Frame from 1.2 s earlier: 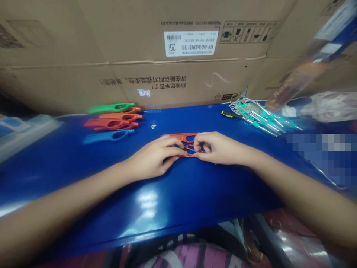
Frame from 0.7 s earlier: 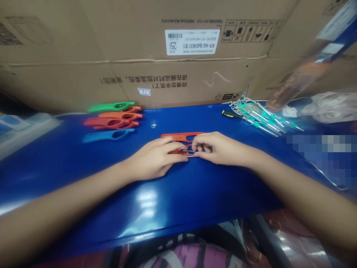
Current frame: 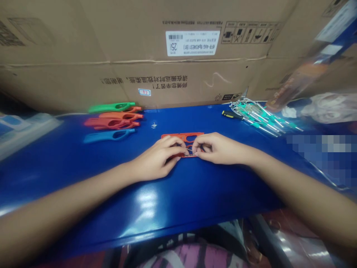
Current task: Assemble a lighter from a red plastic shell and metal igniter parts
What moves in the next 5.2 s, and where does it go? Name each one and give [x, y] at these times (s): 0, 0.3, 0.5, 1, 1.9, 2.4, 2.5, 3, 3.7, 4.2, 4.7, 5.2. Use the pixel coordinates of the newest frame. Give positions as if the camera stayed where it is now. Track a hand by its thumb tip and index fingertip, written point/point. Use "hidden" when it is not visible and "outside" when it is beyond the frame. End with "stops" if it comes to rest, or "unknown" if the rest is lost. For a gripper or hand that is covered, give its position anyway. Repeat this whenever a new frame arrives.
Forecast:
left hand: [180, 157]/[190, 157] [180, 157]/[190, 155] [180, 157]/[191, 157] [179, 159]/[190, 157] [179, 158]/[192, 156] [180, 157]/[193, 156] [179, 156]/[193, 156] [181, 155]/[192, 153] [182, 155]/[190, 153] [181, 154]/[189, 150] stops
right hand: [200, 155]/[196, 156] [200, 155]/[195, 158] [200, 153]/[195, 153] [201, 154]/[200, 154] [201, 151]/[200, 153] [203, 151]/[202, 153] [202, 152]/[201, 152] [210, 152]/[205, 150] [209, 154]/[215, 152] [213, 147]/[219, 147] [226, 157]/[225, 151] [207, 152]/[213, 152]

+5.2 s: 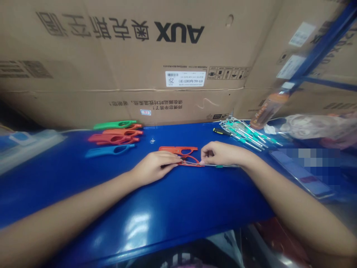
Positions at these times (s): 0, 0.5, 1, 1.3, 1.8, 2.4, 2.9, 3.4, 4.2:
red plastic lighter shell half: [184, 162] [183, 161] [184, 161] [184, 159] [182, 159] [182, 160] [183, 160] [183, 160] [191, 162]
small teal plastic trigger piece: hidden hidden hidden hidden hidden hidden hidden [233, 130] [192, 146]
metal igniter tube with teal sleeve: hidden hidden hidden hidden [232, 147] [232, 148] [233, 148] [245, 147] [241, 144]
left hand: [177, 166]/[184, 162] [177, 165]/[183, 163] [178, 165]/[184, 162] [178, 166]/[184, 159] [175, 163]/[183, 160] [175, 165]/[183, 160] [175, 165]/[183, 160] [176, 164]/[184, 159] [195, 160]/[191, 152]
right hand: [200, 165]/[205, 165] [200, 166]/[205, 160] [219, 131]/[219, 133] [237, 134]/[236, 133] [229, 137]/[232, 132] [231, 140]/[234, 135] [232, 140]/[229, 140] [231, 137]/[227, 135] [187, 153]/[187, 139]

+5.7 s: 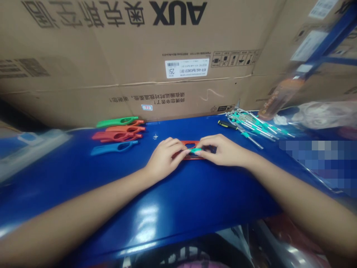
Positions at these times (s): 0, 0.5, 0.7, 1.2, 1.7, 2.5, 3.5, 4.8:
small teal plastic trigger piece: [196, 150] [192, 151] [192, 152] [192, 155] [194, 154] [193, 154] [190, 155] [188, 156]
left hand: [189, 152]/[188, 154] [190, 159]/[188, 152] [190, 158]/[188, 153] [187, 157]/[187, 156] [192, 163]/[187, 155] [188, 157]/[189, 157] stops
right hand: [196, 154]/[197, 157] [197, 152]/[197, 157] [196, 153]/[197, 159] [196, 160]/[198, 163] [200, 151]/[199, 154] [200, 154]/[200, 157] [197, 157]/[199, 161] [207, 160]/[203, 153]

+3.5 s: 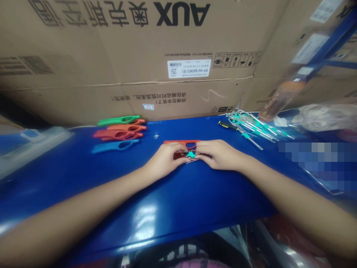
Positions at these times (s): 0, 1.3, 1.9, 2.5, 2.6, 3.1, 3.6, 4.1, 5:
right hand: [198, 156]/[199, 160] [207, 159]/[204, 153] [207, 158]/[204, 159] [199, 160]/[197, 159] [199, 160]/[197, 159] [199, 161]/[196, 160] [198, 161]/[196, 160] [198, 164]/[197, 160] [202, 160]/[194, 157]

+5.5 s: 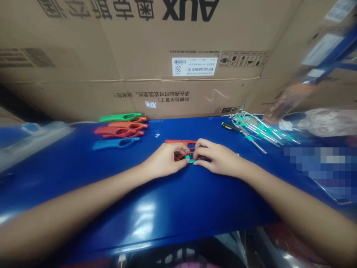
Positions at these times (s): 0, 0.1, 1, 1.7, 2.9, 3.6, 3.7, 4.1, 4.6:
red plastic lighter shell half: [185, 156] [185, 156] [190, 158] stops
small teal plastic trigger piece: [190, 159] [189, 159] [195, 153] [194, 156] [194, 155] [195, 153] [196, 153] [195, 157] [194, 157]
left hand: [190, 162]/[192, 158] [190, 164]/[192, 158] [185, 161]/[190, 163] [188, 162]/[193, 163] [190, 162]/[197, 163] [189, 163]/[194, 164] [189, 163]/[194, 164] [191, 163]/[195, 165] [191, 163]/[197, 164]
right hand: [196, 163]/[196, 161] [196, 163]/[195, 161] [203, 154]/[202, 157] [204, 158]/[203, 161] [203, 159]/[201, 161] [204, 157]/[203, 158] [205, 157]/[204, 159] [208, 159]/[205, 160] [203, 160]/[204, 162]

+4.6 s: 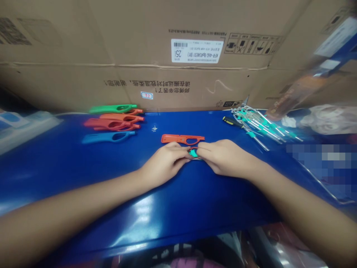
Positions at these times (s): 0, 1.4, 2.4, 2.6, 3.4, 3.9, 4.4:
left hand: [190, 160]/[196, 161] [191, 160]/[198, 154] [190, 159]/[199, 154] [190, 159]/[199, 154] [189, 155]/[196, 145] [190, 158]/[193, 159] [190, 157]/[191, 159]
right hand: [203, 156]/[204, 159] [219, 157]/[218, 157] [222, 159]/[218, 163] [212, 156]/[210, 158] [202, 160]/[201, 154] [201, 157]/[201, 157] [210, 159]/[206, 158]

